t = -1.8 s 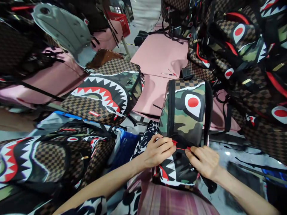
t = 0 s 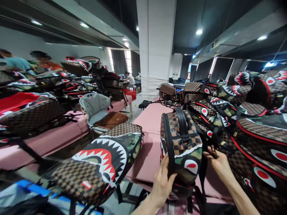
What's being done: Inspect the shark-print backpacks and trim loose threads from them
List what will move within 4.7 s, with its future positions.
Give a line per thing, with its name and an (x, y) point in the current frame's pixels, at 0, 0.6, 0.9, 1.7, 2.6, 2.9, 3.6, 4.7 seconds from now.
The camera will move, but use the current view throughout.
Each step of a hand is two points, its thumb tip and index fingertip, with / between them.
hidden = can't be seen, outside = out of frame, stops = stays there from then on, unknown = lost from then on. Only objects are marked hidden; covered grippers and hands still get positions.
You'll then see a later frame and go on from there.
checkered camo shark-print backpack: (182, 152) (182, 156) (186, 157) (185, 158) (186, 161) (176, 151) (180, 160) (178, 173)
small dark thread snips: (214, 153) (203, 162) (215, 152) (192, 140) (213, 134) hidden hidden hidden
left hand: (172, 173)/(169, 159) (179, 140)/(181, 134) (186, 139)/(183, 141) (184, 136)/(183, 141) (185, 116)/(189, 120) (190, 109)/(187, 120) (165, 110)/(156, 120) (145, 116)/(138, 128)
right hand: (206, 153)/(203, 150) (197, 152)/(191, 151) (203, 148)/(197, 147) (198, 139)/(196, 139) (213, 139)/(212, 131) unknown

